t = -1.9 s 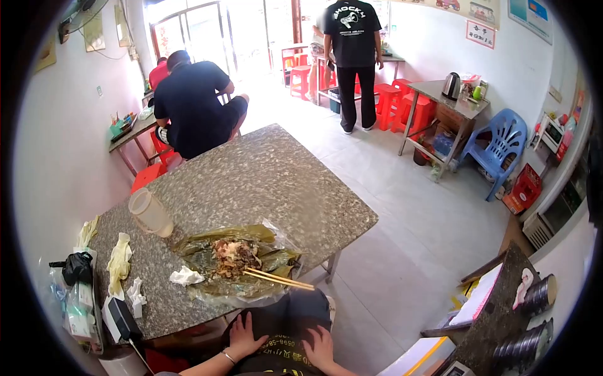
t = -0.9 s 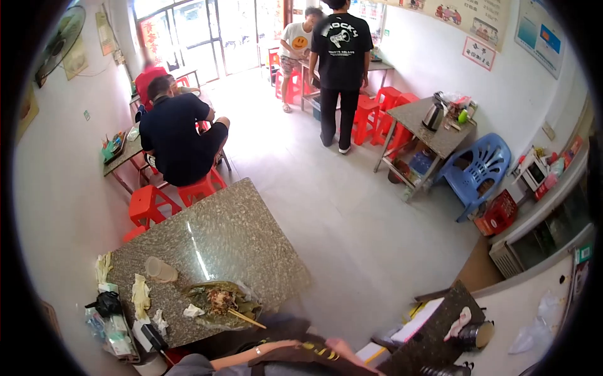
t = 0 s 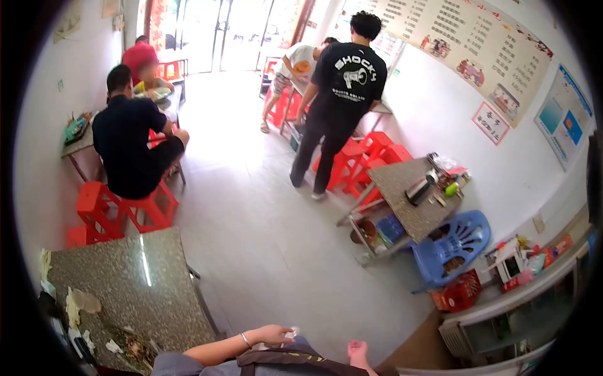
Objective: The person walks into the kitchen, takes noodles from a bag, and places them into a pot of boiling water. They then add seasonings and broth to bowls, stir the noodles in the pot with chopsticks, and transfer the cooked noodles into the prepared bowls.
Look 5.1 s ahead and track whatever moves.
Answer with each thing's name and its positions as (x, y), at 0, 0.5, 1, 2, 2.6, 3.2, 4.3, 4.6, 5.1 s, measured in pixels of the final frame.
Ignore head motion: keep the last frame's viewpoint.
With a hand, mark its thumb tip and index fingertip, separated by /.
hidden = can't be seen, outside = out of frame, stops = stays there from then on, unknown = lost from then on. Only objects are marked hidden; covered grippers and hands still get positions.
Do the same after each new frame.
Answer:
dark-framed sliding glass door: (198, 33) (198, 33) (198, 33) (198, 33) (198, 33) (198, 33) (204, 16) (205, 17) (212, 15)
left hand: (293, 341)/(292, 332) (266, 221)/(258, 220) (230, 122)/(226, 125) (225, 56)/(223, 59) (222, 46)/(219, 50) (222, 34)/(221, 36) (218, 24)/(216, 24) (219, 25)/(217, 25) (223, 23)/(221, 23)
right hand: (362, 340)/(358, 341) (289, 225)/(285, 228) (268, 137)/(267, 139) (251, 79)/(251, 80) (235, 51)/(235, 53) (251, 54)/(250, 54) (227, 24)/(227, 25) stops

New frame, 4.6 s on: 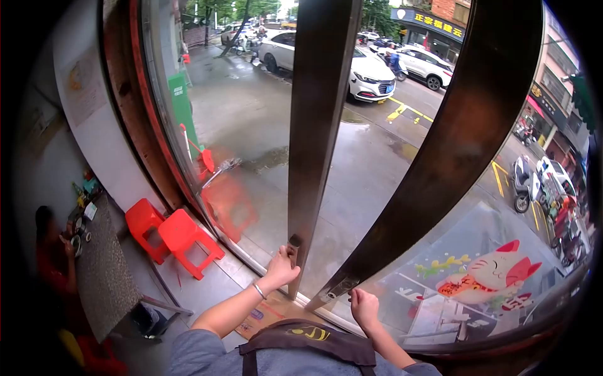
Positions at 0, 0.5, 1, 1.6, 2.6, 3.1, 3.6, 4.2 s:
dark-framed sliding glass door: (240, 146) (279, 144) (213, 183) (213, 183) hidden hidden hidden hidden
left hand: (296, 266)/(287, 252) (323, 279)/(312, 268) (271, 329)/(264, 319) outside unknown
right hand: (354, 292)/(353, 295) (354, 292)/(352, 293) (303, 334)/(304, 327) outside unknown

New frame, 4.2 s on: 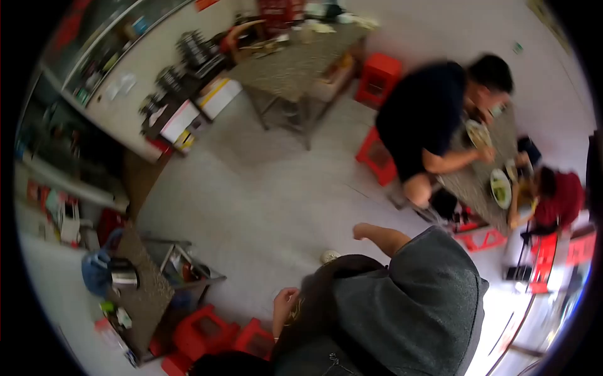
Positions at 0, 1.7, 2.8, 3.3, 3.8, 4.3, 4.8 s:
left hand: (291, 292)/(291, 290) (91, 156)/(92, 158) (88, 174)/(89, 175) (90, 146)/(91, 146) (99, 118)/(99, 118) (109, 98)/(110, 99) (119, 84)/(119, 85)
right hand: (358, 238)/(358, 237) (132, 145)/(133, 143) (102, 138)/(102, 140) (98, 124)/(99, 124) (115, 101)/(117, 101) (126, 106)/(126, 107) (130, 108)/(130, 110)

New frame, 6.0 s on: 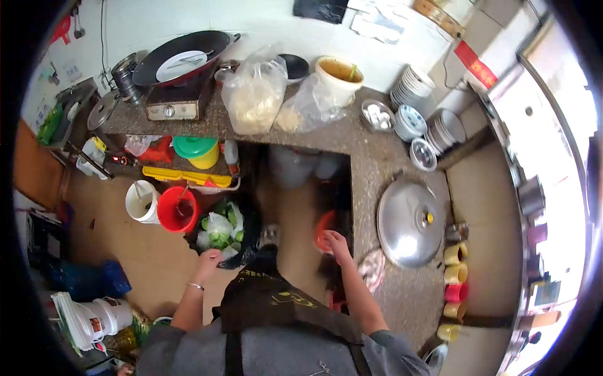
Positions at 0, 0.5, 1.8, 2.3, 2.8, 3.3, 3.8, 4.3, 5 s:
bunch of pale noodles: hidden hidden (245, 93) (243, 96) (237, 73) (226, 83) (222, 83) (243, 86) (246, 86)
left hand: (221, 254)/(220, 252) (259, 67)/(255, 58) (242, 106)/(235, 106) (243, 110)/(232, 110) (246, 73)/(235, 70) (234, 84)/(224, 86) (230, 78)/(226, 83) (233, 84)/(239, 85) (233, 81)/(240, 84)
right hand: (328, 235)/(324, 234) (309, 94)/(304, 98) (243, 97)/(236, 93) (252, 100)/(239, 95) (245, 71)/(239, 72) (247, 110)/(243, 110) (249, 67)/(244, 64) (294, 63)/(295, 57) (309, 108)/(306, 107)

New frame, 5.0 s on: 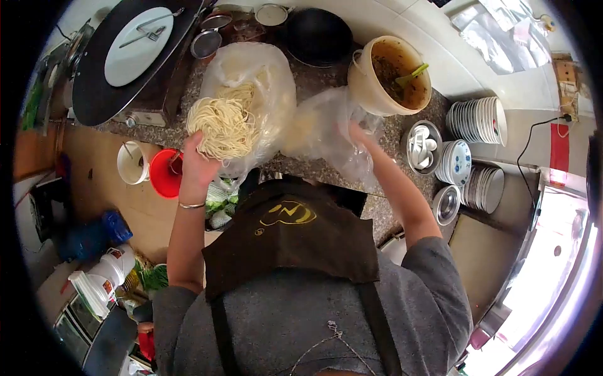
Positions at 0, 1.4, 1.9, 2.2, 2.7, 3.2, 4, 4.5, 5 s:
bunch of pale noodles: (222, 127) (259, 134) (327, 243) (337, 320) outside outside outside outside outside
large steel pot lid with metal knob: hidden hidden hidden (329, 373) (329, 373) (329, 373) outside outside outside
left hand: (196, 131)/(213, 117) (229, 137)/(253, 115) (310, 248)/(331, 222) (331, 317)/(346, 303) outside/(343, 374) outside outside outside outside
right hand: (334, 130)/(330, 124) (416, 161)/(417, 138) (325, 264)/(348, 256) (329, 334)/(351, 334) outside outside outside outside outside

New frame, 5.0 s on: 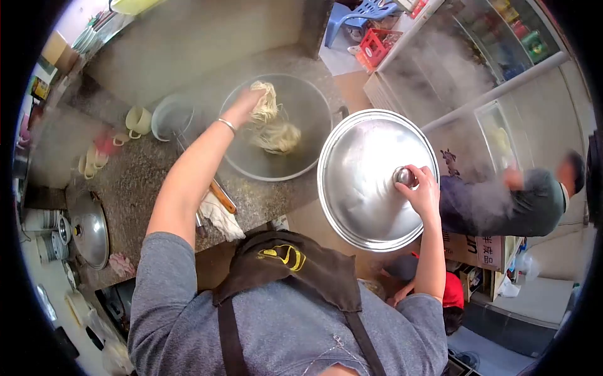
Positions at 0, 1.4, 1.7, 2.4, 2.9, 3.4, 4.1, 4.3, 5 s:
large steel pot lid with metal knob: (379, 180) (267, 125) (270, 123) hidden hidden hidden hidden hidden hidden
left hand: (267, 90)/(266, 91) (228, 349)/(228, 345) (222, 350)/(222, 346) (155, 345)/(158, 342) outside/(138, 375) (111, 357)/(110, 357) (112, 360)/(108, 358) stops
right hand: (401, 186)/(409, 170) (261, 117)/(264, 107) (263, 113)/(264, 93) (89, 268)/(86, 264) (87, 334)/(86, 333) (102, 365)/(103, 365) (112, 355)/(116, 358) (110, 362)/(111, 364) (109, 362)/(108, 362)

